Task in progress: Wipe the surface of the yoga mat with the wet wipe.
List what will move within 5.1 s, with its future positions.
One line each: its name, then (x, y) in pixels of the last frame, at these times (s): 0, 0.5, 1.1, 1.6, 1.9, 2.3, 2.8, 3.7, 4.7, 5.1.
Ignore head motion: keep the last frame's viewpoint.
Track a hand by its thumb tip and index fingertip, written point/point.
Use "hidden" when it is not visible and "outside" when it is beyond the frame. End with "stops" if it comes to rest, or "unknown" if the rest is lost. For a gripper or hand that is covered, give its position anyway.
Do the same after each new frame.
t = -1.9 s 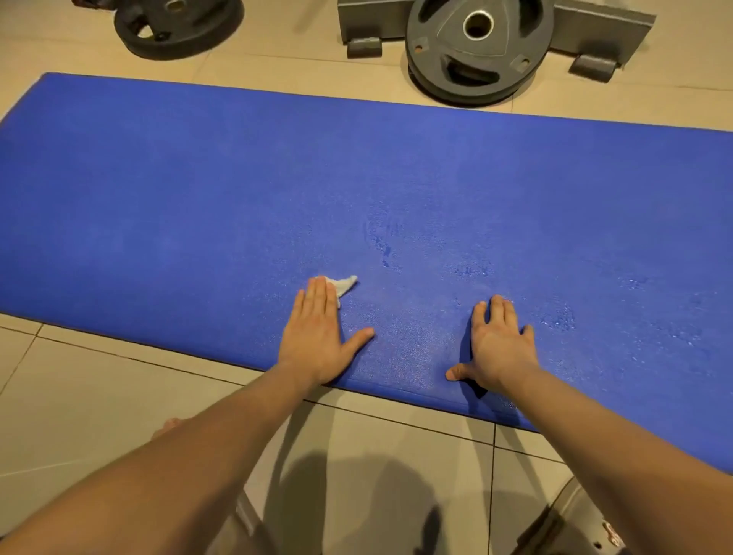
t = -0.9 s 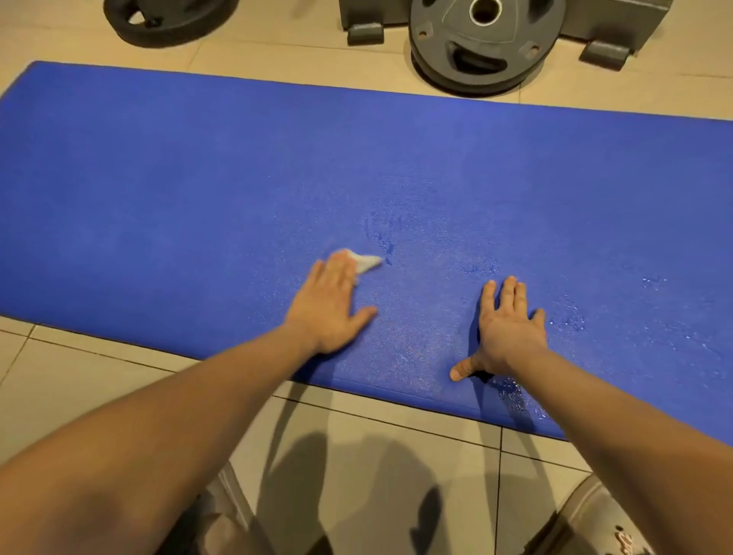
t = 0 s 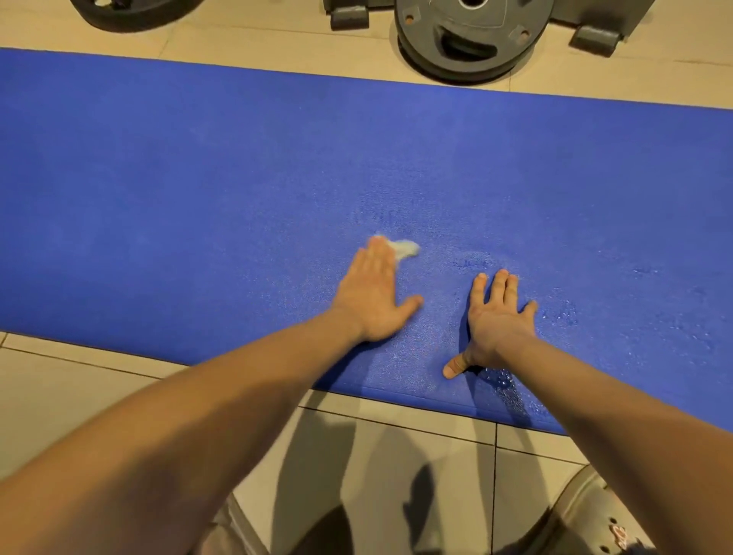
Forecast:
white wet wipe: (399, 247) (360, 208) (377, 198) (381, 182) (431, 233) (472, 233) (459, 243) (440, 214) (556, 261) (473, 262)
left hand: (419, 302)/(402, 253) (386, 250)/(368, 212) (392, 241)/(377, 202) (395, 225)/(372, 187) (409, 262)/(425, 227) (453, 269)/(458, 227) (374, 321)/(353, 235) (372, 330)/(356, 231) stops
right hand: (438, 377)/(484, 274) (438, 378)/(483, 274) (439, 376)/(483, 273) (438, 375)/(482, 273) (438, 375)/(483, 272) (440, 374)/(483, 271) (421, 275)/(441, 235) (401, 253)/(422, 216) (482, 273)/(531, 260) (432, 313)/(455, 266)

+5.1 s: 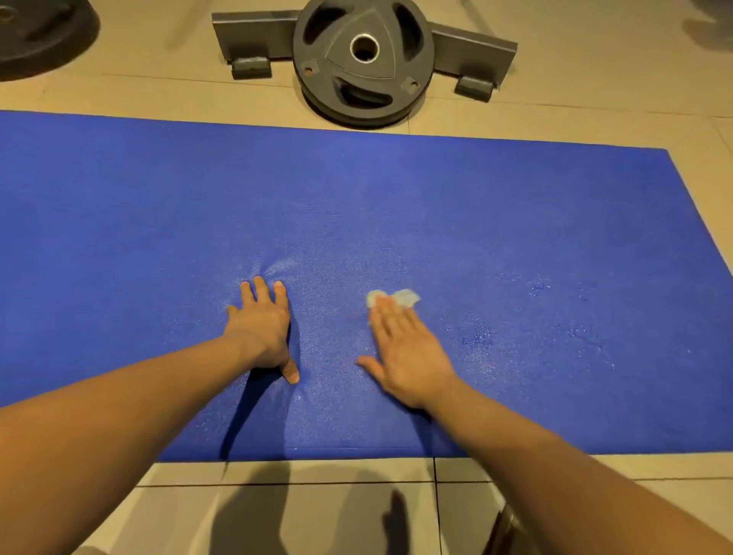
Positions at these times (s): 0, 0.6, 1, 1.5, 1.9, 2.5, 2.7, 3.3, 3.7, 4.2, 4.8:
white wet wipe: (393, 299) (366, 328) (434, 330) (462, 341) (390, 357) (373, 377) (470, 372) (484, 387) (391, 400) (338, 427) (421, 402)
left hand: (301, 383)/(276, 279) (302, 385)/(276, 279) (302, 382)/(277, 278) (302, 383)/(277, 277) (302, 381)/(279, 276) (303, 382)/(279, 275) (303, 382)/(279, 276) (304, 383)/(279, 275) (303, 380)/(278, 275) (303, 383)/(276, 280) (286, 453)/(294, 337)
right hand: (360, 355)/(378, 304) (334, 386)/(350, 337) (368, 349)/(413, 329) (409, 366)/(450, 343) (361, 405)/(379, 361) (347, 425)/(363, 384) (430, 399)/(461, 375) (443, 410)/(474, 389) (371, 445)/(376, 408) (336, 453)/(326, 439) (411, 417)/(419, 412)

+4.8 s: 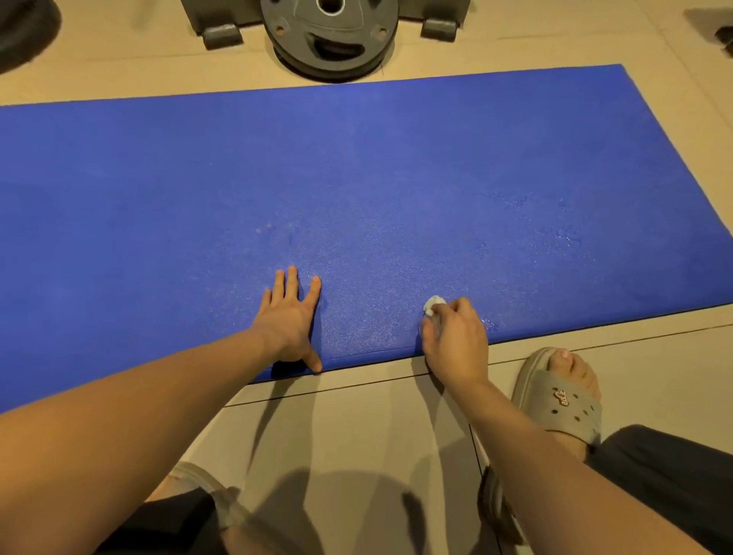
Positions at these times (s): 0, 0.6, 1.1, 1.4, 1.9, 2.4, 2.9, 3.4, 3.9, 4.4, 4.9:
white wet wipe: (434, 306) (357, 345) (388, 343) (386, 350) (378, 350) (372, 347) (390, 343) (423, 339) (499, 320) (545, 317) (574, 306)
left hand: (325, 367)/(314, 272) (326, 369)/(313, 269) (326, 368)/(314, 270) (327, 369)/(313, 270) (329, 367)/(315, 267) (346, 360)/(332, 273) (372, 356)/(379, 277) (371, 356)/(380, 277) (372, 355)/(380, 277) (366, 352)/(378, 277) (421, 352)/(388, 282)
right hand: (428, 319)/(433, 316) (361, 357)/(353, 353) (394, 343)/(385, 338) (400, 350)/(390, 348) (387, 354)/(376, 353) (381, 356)/(370, 350) (397, 349)/(387, 345) (423, 349)/(416, 342) (500, 328)/(497, 324) (549, 326)/(544, 326) (579, 318)/(574, 317)

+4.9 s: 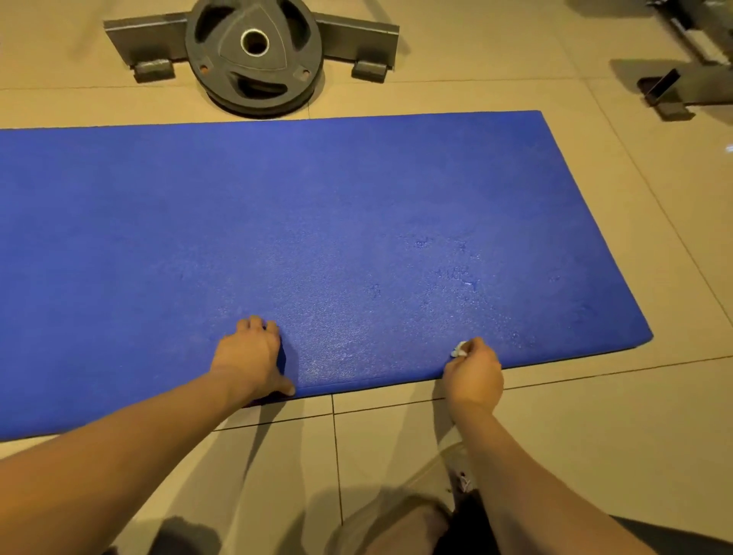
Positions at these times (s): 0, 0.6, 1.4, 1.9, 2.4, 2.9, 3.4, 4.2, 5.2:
white wet wipe: (460, 349) (416, 340) (454, 329) (461, 323) (427, 305) (363, 312) (418, 287) (452, 275) (418, 251)
left hand: (297, 394)/(276, 320) (327, 389)/(314, 307) (351, 366)/(312, 300) (349, 369)/(312, 281) (351, 368)/(313, 280) stops
right hand: (464, 362)/(460, 360) (422, 348)/(420, 345) (461, 336)/(459, 333) (471, 322)/(471, 325) (438, 315)/(435, 314) (371, 318)/(365, 320) (419, 327)/(419, 291) (441, 310)/(454, 285) (406, 283)/(421, 260)

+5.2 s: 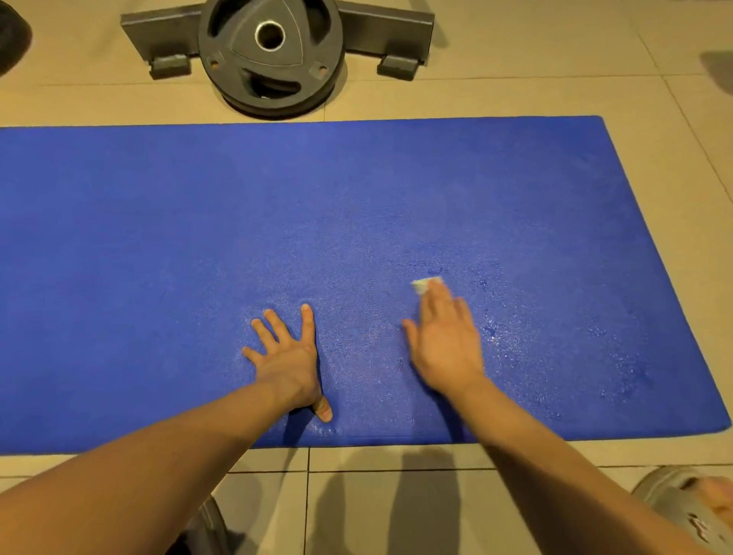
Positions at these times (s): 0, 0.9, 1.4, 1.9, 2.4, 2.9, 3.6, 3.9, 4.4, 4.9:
white wet wipe: (427, 285) (394, 270) (446, 254) (453, 233) (446, 223) (409, 248) (542, 231) (473, 264) (496, 276) (512, 291)
left hand: (337, 415)/(304, 304) (338, 416)/(301, 301) (340, 417)/(301, 300) (340, 415)/(302, 299) (339, 414)/(301, 299) (334, 413)/(303, 298) (440, 370)/(399, 275) stops
right hand: (409, 322)/(430, 294) (350, 296)/(386, 270) (391, 265)/(433, 246) (406, 253)/(447, 236) (421, 254)/(443, 231) (390, 283)/(398, 258) (521, 262)/(530, 239) (441, 299)/(468, 264) (454, 303)/(488, 274) (467, 317)/(500, 296)

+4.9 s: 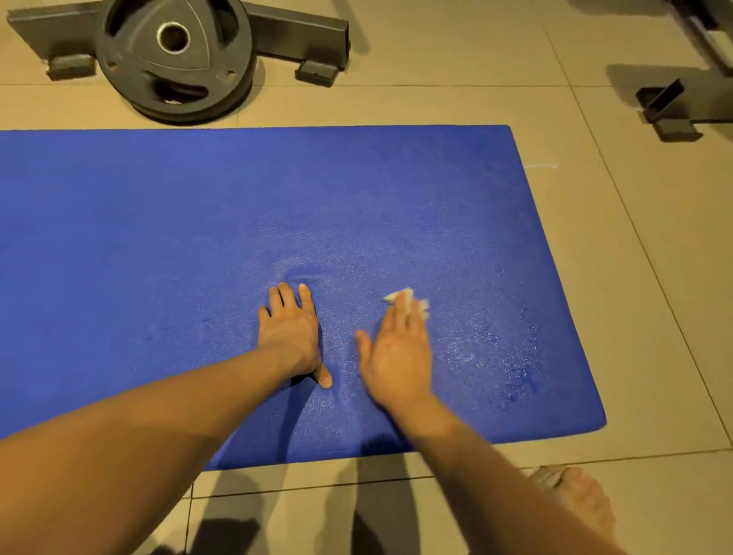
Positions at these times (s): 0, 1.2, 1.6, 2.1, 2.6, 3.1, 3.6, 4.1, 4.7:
white wet wipe: (408, 301) (407, 339) (364, 365) (364, 381) (380, 399) (379, 398) (372, 418) (365, 437) (345, 444)
right hand: (360, 329)/(400, 305) (414, 392)/(409, 348) (360, 412)/(367, 369) (361, 448)/(367, 394) (380, 406)/(378, 405) (381, 394)/(388, 397) (376, 416)/(378, 428) (366, 435)/(365, 443) (347, 443)/(347, 451)

